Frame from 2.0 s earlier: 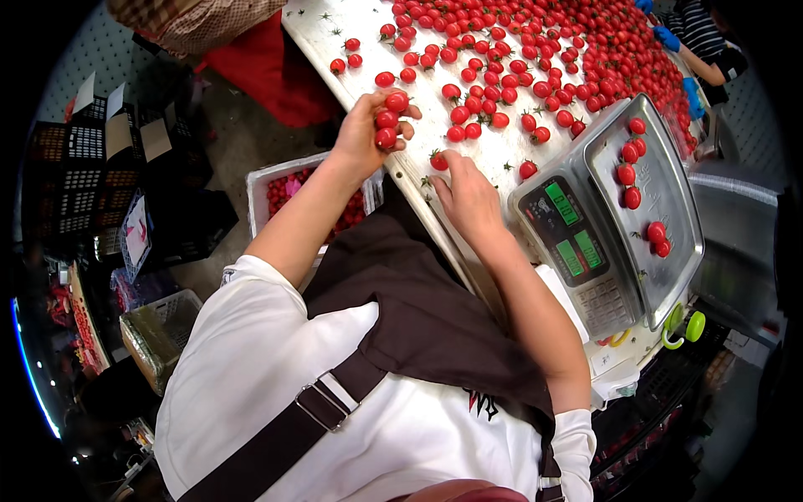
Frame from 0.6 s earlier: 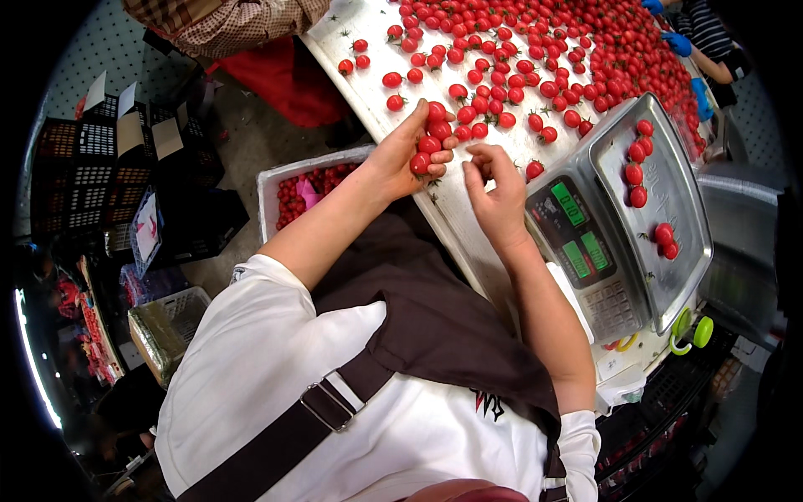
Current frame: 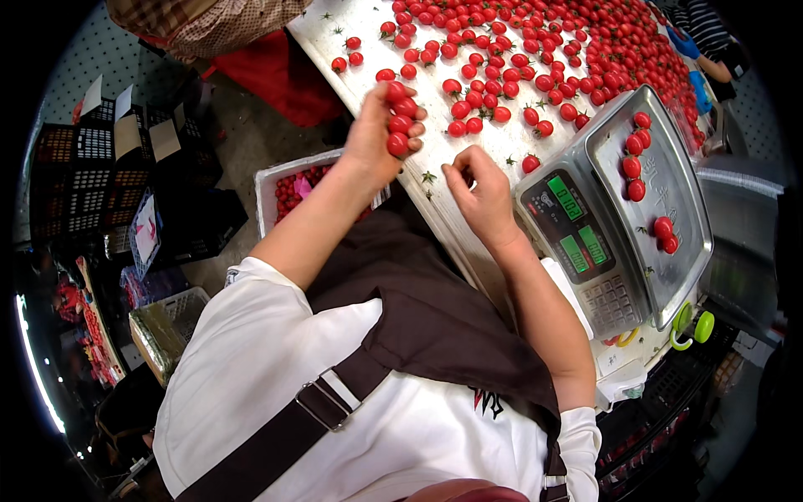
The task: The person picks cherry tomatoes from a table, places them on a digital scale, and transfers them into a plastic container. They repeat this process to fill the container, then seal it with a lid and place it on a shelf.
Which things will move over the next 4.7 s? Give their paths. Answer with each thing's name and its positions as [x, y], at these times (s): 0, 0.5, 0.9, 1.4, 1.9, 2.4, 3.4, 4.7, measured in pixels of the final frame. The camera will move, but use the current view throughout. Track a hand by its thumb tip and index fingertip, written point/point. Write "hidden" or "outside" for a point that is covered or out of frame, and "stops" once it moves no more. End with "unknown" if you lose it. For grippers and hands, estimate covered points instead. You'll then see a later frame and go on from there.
handful of red cherry tomatoes: [399, 118] [420, 115] [656, 166] [655, 210] stops
handful of red cherry tomatoes: [463, 122] [463, 122] [463, 122] [463, 122] [463, 122] [480, 114] [499, 154] [511, 150]
handful of red cherry tomatoes: hidden hidden hidden hidden [437, 86] [450, 92] [461, 121] [445, 125]
left hand: [387, 82]/[412, 96] [418, 54]/[433, 93] [677, 190]/[660, 167] [543, 88]/[543, 72] [420, 108]/[423, 80] [459, 104]/[470, 84] [470, 135]/[487, 112] [453, 98]/[465, 97]
right hand: [445, 174]/[459, 175] [417, 212]/[410, 190] [419, 194]/[415, 164] [433, 174]/[437, 165] [452, 173]/[457, 156] [465, 125]/[477, 93] [520, 124]/[493, 112] [513, 133]/[510, 112]

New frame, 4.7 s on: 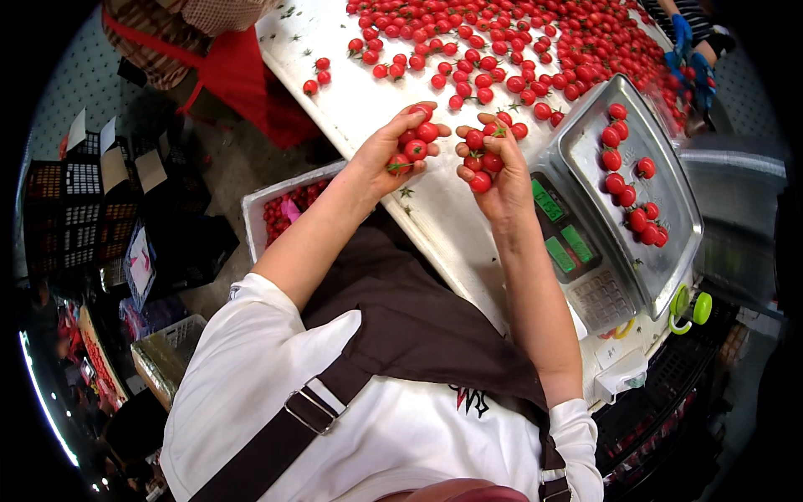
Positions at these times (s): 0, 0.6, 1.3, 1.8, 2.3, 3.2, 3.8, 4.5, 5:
handful of red cherry tomatoes: [483, 156] [680, 175] [655, 237] stops
handful of red cherry tomatoes: [415, 138] [646, 125] [624, 137] stops
handful of red cherry tomatoes: hidden hidden [372, 61] [377, 57] [408, 76] [635, 136] [621, 143] stops
handful of red cherry tomatoes: hidden hidden hidden hidden hidden [466, 93] [469, 90] [407, 104] [385, 145]
left hand: [420, 112]/[432, 108] [664, 147]/[662, 121] [380, 79]/[372, 59] [397, 73]/[383, 41] [414, 73]/[420, 62] [642, 159]/[646, 135] [486, 107]/[497, 80] [408, 77]/[422, 79] [386, 120]/[398, 114]
right hand: [482, 139]/[478, 118] [683, 164]/[685, 158] [420, 170]/[423, 156] [428, 185]/[426, 175] [429, 180]/[426, 171] [418, 188]/[422, 161] [416, 193]/[418, 187] [440, 167]/[448, 137] [430, 130]/[428, 118]

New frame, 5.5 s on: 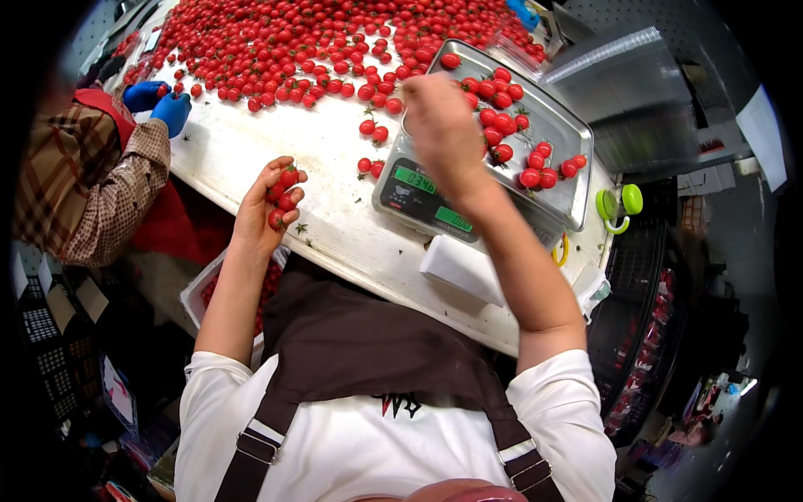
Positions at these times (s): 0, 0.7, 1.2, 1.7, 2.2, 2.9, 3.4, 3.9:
handful of red cherry tomatoes: [282, 197] [473, 121] [473, 111] stops
pair of red cherry tomatoes: [429, 100] [559, 192] [560, 187] [560, 187] hidden hidden hidden hidden
handful of red cherry tomatoes: hidden hidden hidden hidden [379, 133] [371, 147] [390, 108] [380, 114]
left hand: [277, 170]/[289, 158] [494, 132]/[494, 106] [448, 90]/[457, 74] [460, 96]/[461, 78] [486, 155]/[482, 138] [373, 168]/[379, 125] [409, 120]/[414, 103] [400, 121]/[400, 110]
right hand: [404, 104]/[406, 98] [548, 160]/[557, 141] [555, 122]/[556, 111] [549, 120]/[549, 107] [526, 162]/[532, 148] [395, 184]/[389, 170] [386, 201]/[379, 190] [386, 195]/[381, 189]

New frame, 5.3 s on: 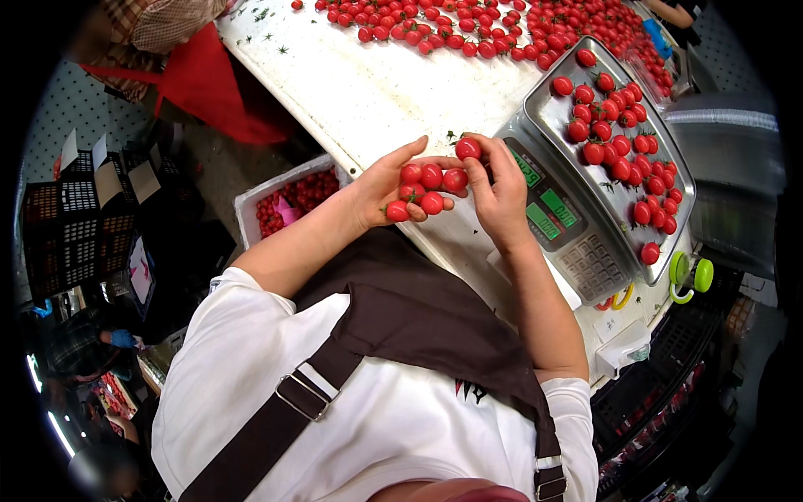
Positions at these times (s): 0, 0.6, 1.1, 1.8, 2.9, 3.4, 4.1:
handful of red cherry tomatoes: [423, 190] [424, 104] [612, 102] [596, 111] stops
red cherry tomato: [468, 151] [459, 159] [453, 166] [449, 160] hidden hidden hidden
handful of red cherry tomatoes: hidden hidden hidden hidden [413, 30] [423, 30] [413, 113]
left hand: [421, 136]/[457, 163] [425, 71]/[450, 67] [627, 113]/[635, 97] [603, 94]/[618, 78] [312, 154]/[315, 136] [442, 55]/[443, 24] [402, 79]/[430, 94]
right hand: [465, 160]/[469, 139] [461, 162]/[447, 149] [453, 161]/[440, 154] [451, 160]/[436, 151] [433, 190]/[423, 171] [437, 197]/[426, 175] [448, 173]/[446, 153]

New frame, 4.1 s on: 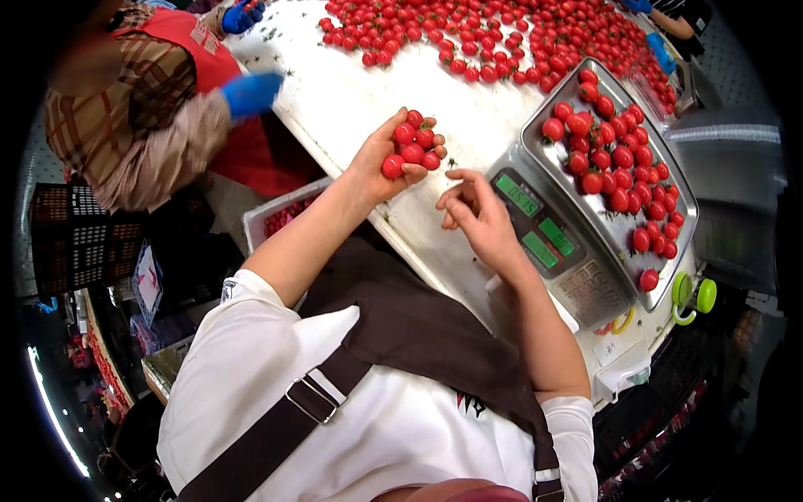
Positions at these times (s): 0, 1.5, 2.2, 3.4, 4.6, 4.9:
handful of red cherry tomatoes: [413, 143] [580, 92] [612, 147] [601, 154] stops
handful of red cherry tomatoes: hidden hidden hidden [382, 34] [400, 120] [388, 116]
left hand: [404, 107]/[431, 121] [586, 102]/[590, 90] [610, 158]/[617, 152] [414, 33]/[388, 16] [418, 122]/[416, 116] [375, 79]/[404, 83]

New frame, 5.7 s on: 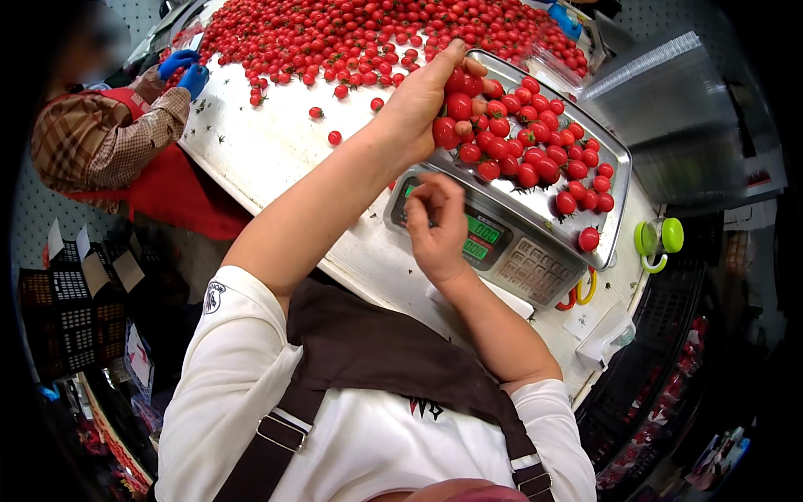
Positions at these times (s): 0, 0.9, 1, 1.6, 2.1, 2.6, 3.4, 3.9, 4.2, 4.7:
handful of red cherry tomatoes: [457, 104] [379, 222] [377, 223] [345, 235] [234, 274] [254, 178] [470, 126] stops
red cherry tomato: hidden [409, 182] [402, 185] [361, 201] [239, 262] hidden hidden hidden hidden hidden
handful of red cherry tomatoes: [327, 201] [327, 201] [327, 201] [327, 201] [327, 201] [327, 201] [327, 201] [326, 201] [317, 174] [307, 179]
left hand: [453, 43]/[475, 73] [404, 191]/[414, 190] [401, 190]/[409, 190] [353, 208]/[365, 199] [248, 258]/[248, 255] [256, 147]/[282, 140] [401, 115]/[407, 103] [340, 209]/[339, 177] [330, 166]/[327, 153] [304, 147]/[326, 150]
right hand: [403, 203]/[420, 178] [414, 189]/[410, 167] [408, 188]/[405, 166] [393, 200]/[388, 196] [358, 254]/[369, 245] [351, 276]/[340, 248] [357, 253]/[348, 239] [363, 241]/[357, 229] stops

